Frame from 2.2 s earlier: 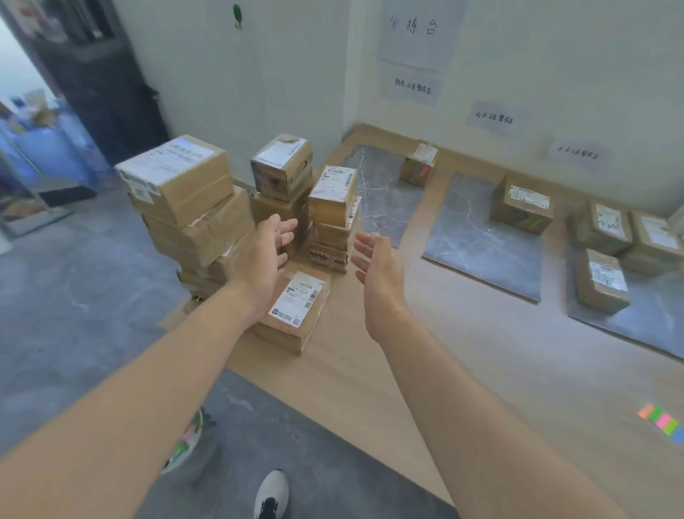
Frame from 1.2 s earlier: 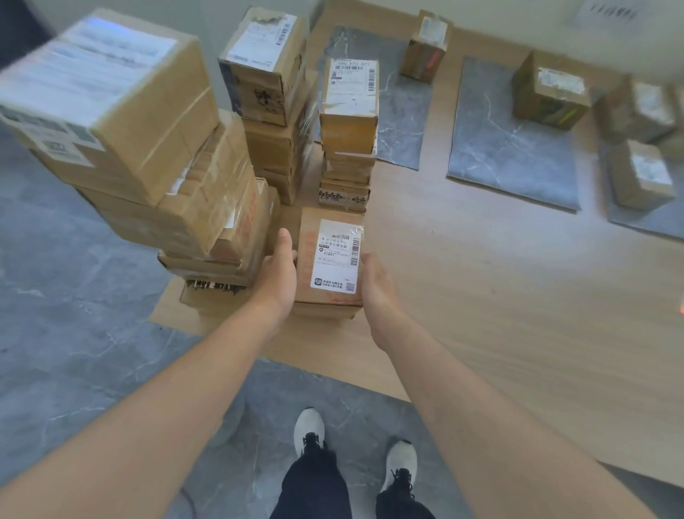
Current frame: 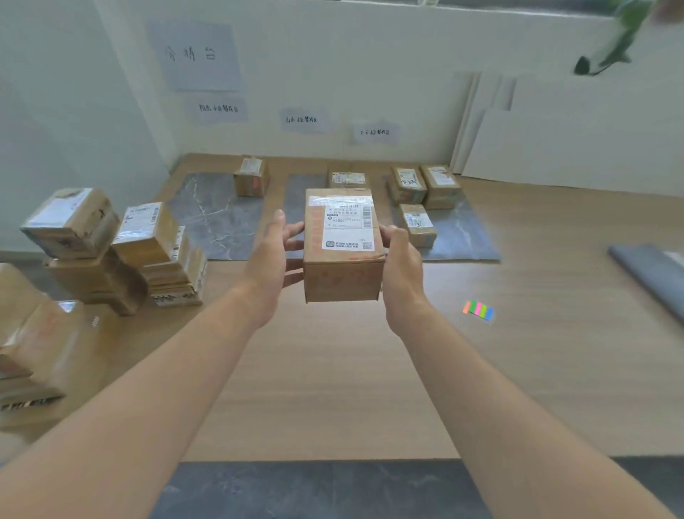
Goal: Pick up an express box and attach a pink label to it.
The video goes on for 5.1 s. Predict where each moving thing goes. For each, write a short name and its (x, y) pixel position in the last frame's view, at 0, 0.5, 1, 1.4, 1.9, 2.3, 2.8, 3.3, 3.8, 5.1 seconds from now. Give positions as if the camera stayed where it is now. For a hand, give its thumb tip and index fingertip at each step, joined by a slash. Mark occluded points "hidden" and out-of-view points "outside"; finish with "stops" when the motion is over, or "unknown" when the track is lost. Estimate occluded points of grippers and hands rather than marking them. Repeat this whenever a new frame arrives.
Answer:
cardboard box with orange print and white shipping label: (342, 244) (354, 282) (361, 322) stops
pink sticky label: hidden hidden hidden hidden hidden hidden hidden hidden (478, 314) (449, 303)
left hand: (280, 213)/(314, 225) (317, 265)/(334, 269) (335, 309)/(345, 313) (341, 293)/(347, 294) (434, 279)/(438, 283) (466, 290)/(472, 298) (468, 294)/(473, 298) (468, 293)/(476, 297) (478, 322)/(474, 319) (451, 313)/(451, 313)
right hand: (390, 232)/(359, 232) (383, 280)/(366, 282) (389, 319)/(373, 325) (415, 302)/(401, 309) (498, 303)/(483, 301) (504, 315)/(499, 307) (469, 312)/(479, 305) (473, 315)/(480, 307) (480, 311)/(475, 309) (453, 318)/(457, 311)

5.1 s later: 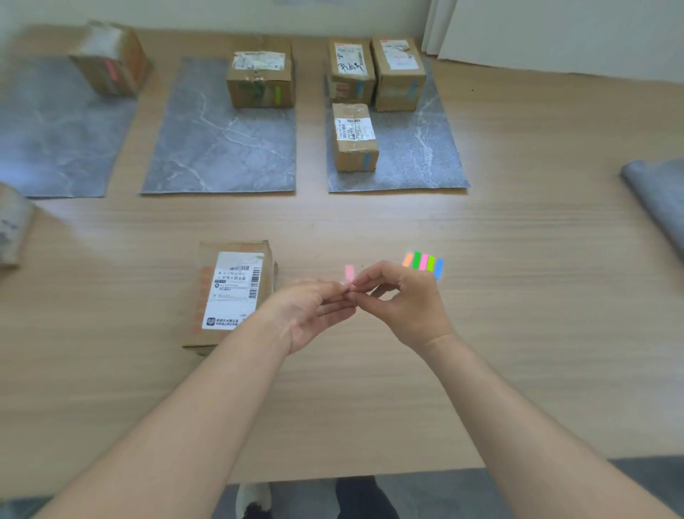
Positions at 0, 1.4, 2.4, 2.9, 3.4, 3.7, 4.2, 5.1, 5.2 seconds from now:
cardboard box with orange print and white shipping label: (232, 294) (232, 294) (138, 252) outside outside outside (11, 91) (79, 110) (74, 107)
pink sticky label: (349, 274) (267, 347) (176, 297) outside (44, 133) (20, 134) (34, 138) (80, 146) (75, 141)
left hand: (351, 288)/(351, 289) (241, 357)/(243, 360) (14, 264)/(68, 259) outside outside outside outside outside/(45, 95) outside/(31, 87)
right hand: (354, 297)/(359, 288) (252, 347)/(252, 324) (132, 258)/(126, 250) outside outside outside outside (65, 99)/(49, 97) (58, 87)/(32, 79)

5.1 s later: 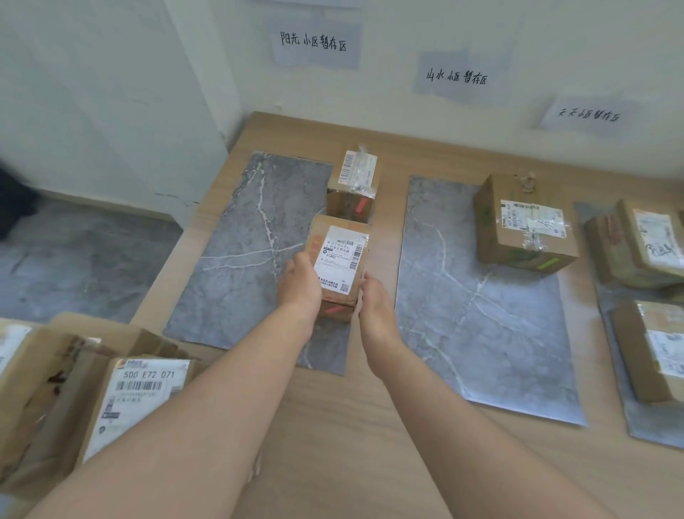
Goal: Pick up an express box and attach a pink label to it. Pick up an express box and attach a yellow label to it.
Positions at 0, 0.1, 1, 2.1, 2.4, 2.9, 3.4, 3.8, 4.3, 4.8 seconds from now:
small yellow-taped cardboard box: (137, 407) (137, 407) (137, 407) (137, 407) (161, 423) (200, 492) outside outside outside outside
left hand: (300, 255)/(325, 263) (301, 256)/(319, 260) outside outside outside outside unknown
right hand: (364, 290)/(342, 280) (372, 287)/(356, 285) outside outside outside outside unknown

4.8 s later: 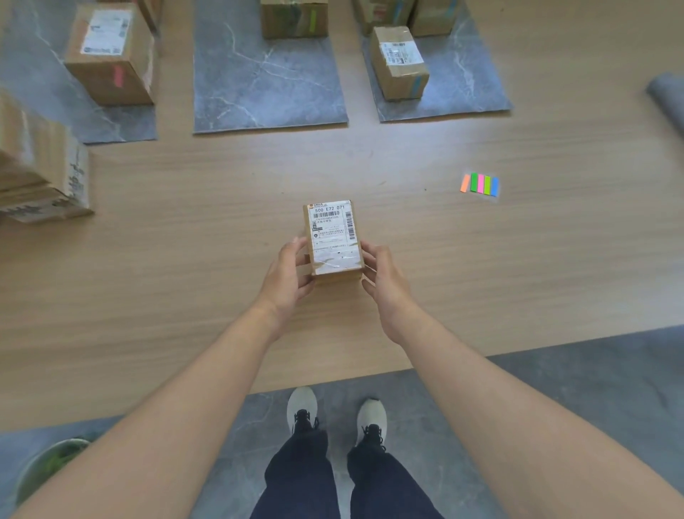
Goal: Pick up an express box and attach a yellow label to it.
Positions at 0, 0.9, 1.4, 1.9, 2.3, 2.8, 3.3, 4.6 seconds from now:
yellow sticky label: hidden hidden hidden (483, 185) (486, 189) (518, 150) (481, 150) (359, 281)
left hand: (296, 238)/(314, 237) (463, 144)/(453, 146) (509, 153)/(502, 158) (501, 181)/(493, 181) (493, 198)/(484, 200) (501, 205)/(485, 199) (476, 152)/(475, 162) (354, 285)/(357, 290)
right hand: (373, 254)/(354, 250) (516, 185)/(502, 177) (523, 189)/(511, 177) (481, 192)/(482, 183) (490, 185)/(483, 183) (529, 155)/(525, 145) (488, 157)/(502, 143) (389, 253)/(359, 239)

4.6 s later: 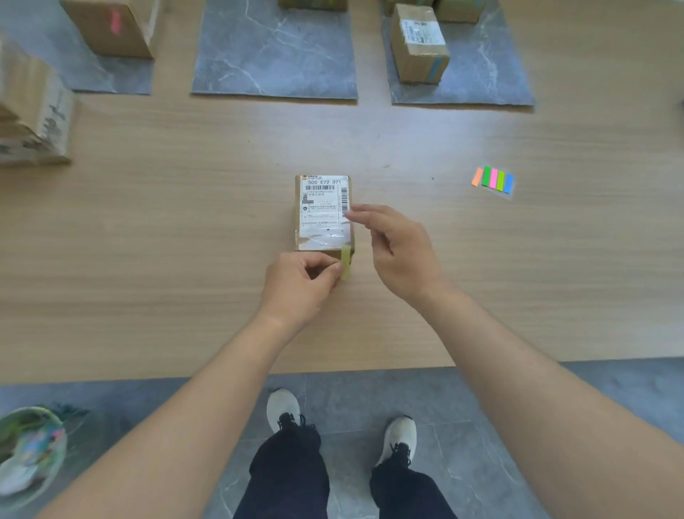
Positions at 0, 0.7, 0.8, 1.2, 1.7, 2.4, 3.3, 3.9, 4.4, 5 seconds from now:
small yellow-taped cardboard box: (324, 216) (324, 216) (324, 216) (323, 217) (321, 181) outside outside outside (328, 21) (328, 21)
yellow sticky label: (345, 261) (334, 268) (332, 264) (334, 256) (335, 222) outside outside (332, 20) (333, 40) (333, 40)
left hand: (339, 265)/(342, 270) (329, 263)/(335, 270) (326, 264)/(330, 273) (270, 235)/(282, 224) (267, 183)/(307, 183) unknown
right hand: (383, 234)/(351, 215) (338, 255)/(342, 237) (337, 258)/(341, 235) (334, 261)/(339, 237) (368, 184)/(342, 167) outside outside outside outside outside

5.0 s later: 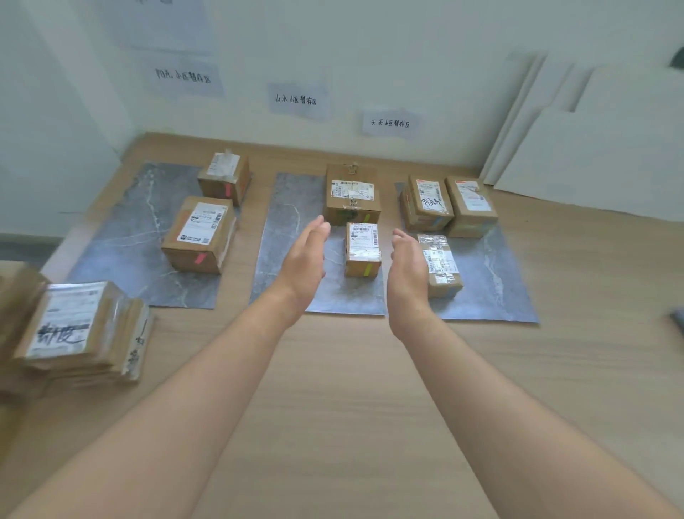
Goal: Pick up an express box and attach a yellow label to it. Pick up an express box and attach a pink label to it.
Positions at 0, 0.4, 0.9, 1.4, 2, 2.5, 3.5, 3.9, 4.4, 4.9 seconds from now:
cardboard box with blue-marked shipping label: outside outside outside outside outside outside outside outside outside (285, 429)
left hand: (323, 221)/(322, 213) (316, 257)/(317, 229) outside unknown
right hand: (395, 242)/(390, 231) (434, 272)/(413, 243) (246, 460)/(215, 412) outside outside outside unknown

